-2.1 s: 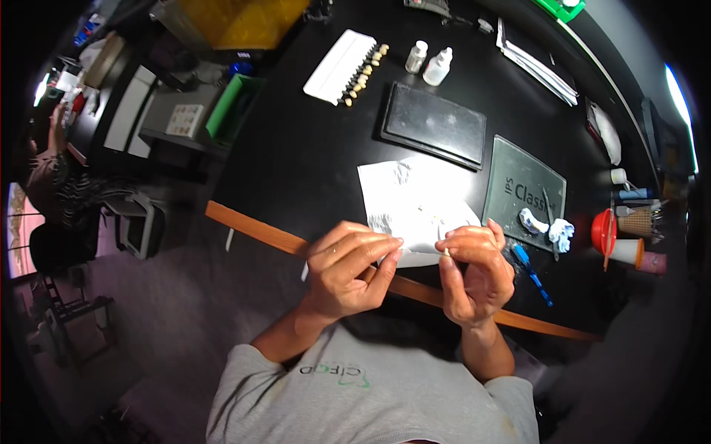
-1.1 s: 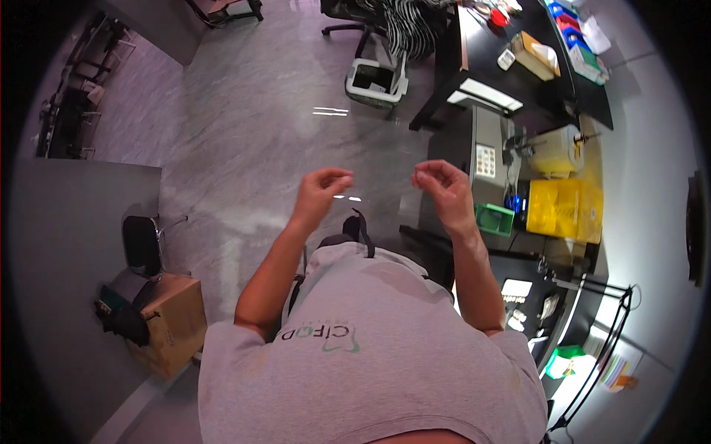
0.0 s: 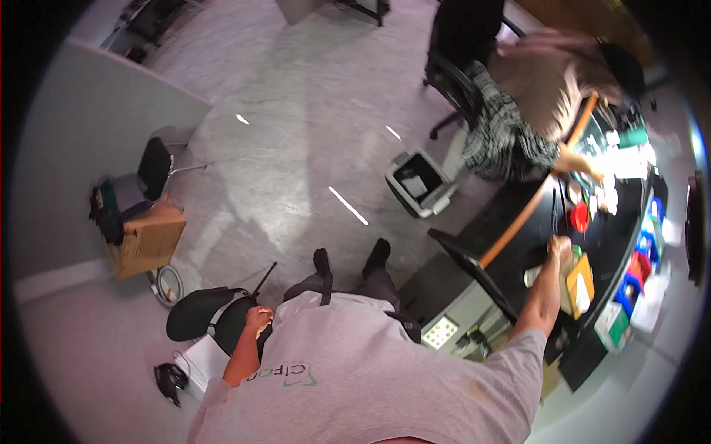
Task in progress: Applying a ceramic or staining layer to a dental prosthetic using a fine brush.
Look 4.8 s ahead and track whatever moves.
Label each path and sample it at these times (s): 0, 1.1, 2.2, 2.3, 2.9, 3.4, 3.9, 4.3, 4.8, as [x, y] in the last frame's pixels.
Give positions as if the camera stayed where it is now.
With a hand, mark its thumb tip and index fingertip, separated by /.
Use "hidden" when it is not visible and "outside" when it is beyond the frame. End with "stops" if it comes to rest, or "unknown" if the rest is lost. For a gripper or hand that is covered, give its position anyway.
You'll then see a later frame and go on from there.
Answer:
left hand: [265, 313]/[269, 313] [274, 117]/[275, 119] outside/[344, 1] outside outside outside outside outside outside
right hand: [550, 238]/[549, 244] [419, 136]/[421, 134] outside outside outside outside outside outside outside

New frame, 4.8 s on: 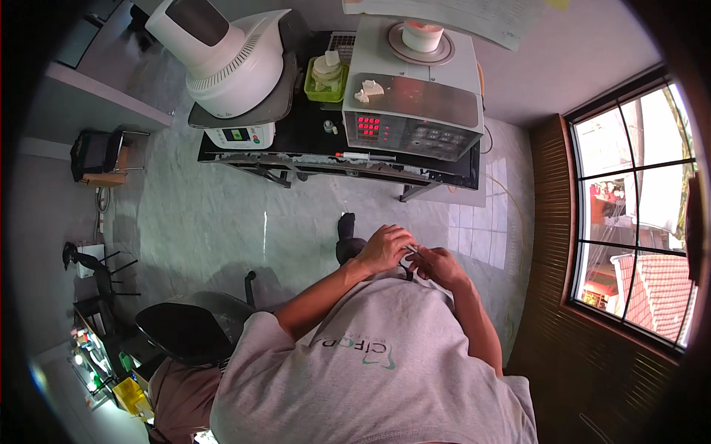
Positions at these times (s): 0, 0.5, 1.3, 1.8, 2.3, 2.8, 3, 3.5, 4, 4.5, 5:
metal tweezers: [413, 251] [451, 248] [458, 229] [461, 223] [530, 180] [501, 184] [494, 179] stops
left hand: [406, 251]/[411, 246] [377, 194]/[367, 184] [294, 157]/[305, 165] [291, 160]/[305, 168] [293, 157]/[311, 168] [292, 159]/[315, 166] [287, 160]/[308, 166] [284, 160]/[302, 168] [290, 160]/[305, 167] stops
right hand: [420, 243]/[407, 257] [455, 253]/[446, 255] [462, 240]/[460, 242] [460, 228]/[456, 233] [490, 191]/[491, 195] [493, 183]/[491, 191] [492, 181]/[488, 189] stops

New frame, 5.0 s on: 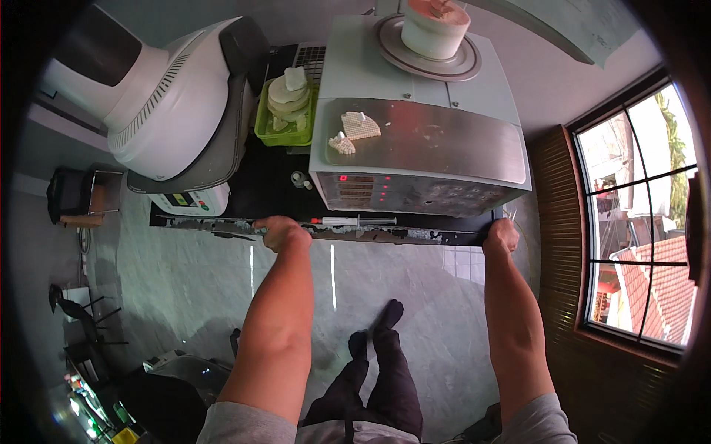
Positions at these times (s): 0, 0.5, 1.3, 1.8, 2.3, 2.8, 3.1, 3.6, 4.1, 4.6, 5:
left hand: [251, 225]/[280, 228] [251, 223]/[275, 230] [248, 226]/[276, 231] [254, 224]/[281, 226] [290, 234]/[273, 221] [270, 238]/[260, 231] [275, 240]/[261, 232] [275, 241]/[256, 235] [305, 248]/[286, 234] [249, 222]/[280, 223] [256, 219]/[279, 225]
right hand: [506, 222]/[499, 229] [498, 221]/[499, 227] [491, 230]/[494, 228] [498, 223]/[501, 226] [499, 220]/[497, 227] [501, 219]/[497, 228] [499, 219]/[494, 225] [499, 220]/[492, 225] [504, 239]/[499, 246] [495, 219]/[497, 219] [501, 222]/[502, 219]

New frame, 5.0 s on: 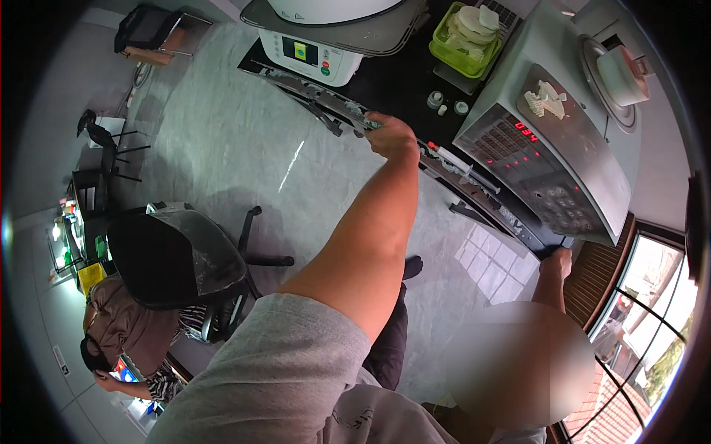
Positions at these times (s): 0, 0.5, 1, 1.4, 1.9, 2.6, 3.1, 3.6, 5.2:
left hand: [364, 111]/[379, 129] [366, 111]/[379, 130] [365, 111]/[379, 129] [363, 110]/[382, 129] [360, 112]/[379, 130] [356, 112]/[378, 132] [355, 111]/[375, 129] [344, 104]/[353, 121] [413, 313]/[411, 310]
right hand: [556, 255]/[558, 253] [561, 251]/[558, 254] [563, 249]/[558, 253] [557, 250]/[555, 256] [551, 250]/[551, 255] [546, 252]/[548, 253] [557, 248]/[549, 251] [555, 246]/[547, 249] [494, 381]/[490, 381]

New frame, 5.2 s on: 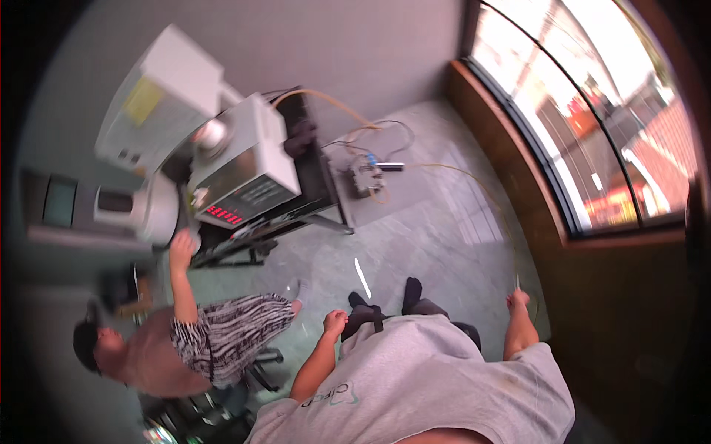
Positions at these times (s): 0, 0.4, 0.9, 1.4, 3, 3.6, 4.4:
metal tweezers: [518, 285] [489, 324] [449, 216] [256, 171] [207, 143] stops
left hand: [343, 309]/[345, 310] [341, 288]/[342, 288] [325, 297]/[327, 297] [311, 296]/[313, 297] [245, 302]/[247, 298] [204, 201]/[206, 198] [225, 193]/[227, 188]
right hand: [517, 287]/[513, 291] [486, 326]/[482, 330] [447, 226]/[448, 229] [257, 172]/[261, 168] [210, 146]/[213, 143] stops

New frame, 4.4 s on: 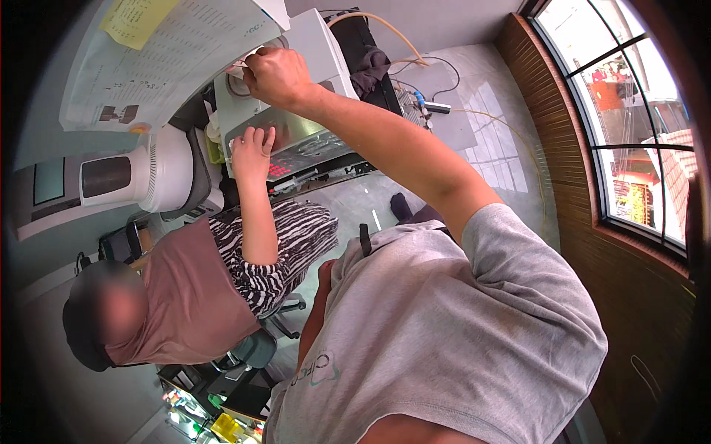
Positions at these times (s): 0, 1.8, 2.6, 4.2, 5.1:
metal tweezers: [240, 64] [268, 85] [324, 120] hidden hidden
small honeycomb firing tray with dental crown: hidden [247, 67] [304, 103] [297, 107] [297, 107]
left hand: [258, 140]/[260, 132] [100, 251]/[97, 260] [231, 119]/[232, 110] [248, 180]/[249, 174] [366, 251]/[365, 251]
right hand: [248, 74]/[246, 69] [261, 109]/[267, 104] [334, 136]/[337, 127] [363, 159]/[362, 157] [464, 248]/[462, 238]

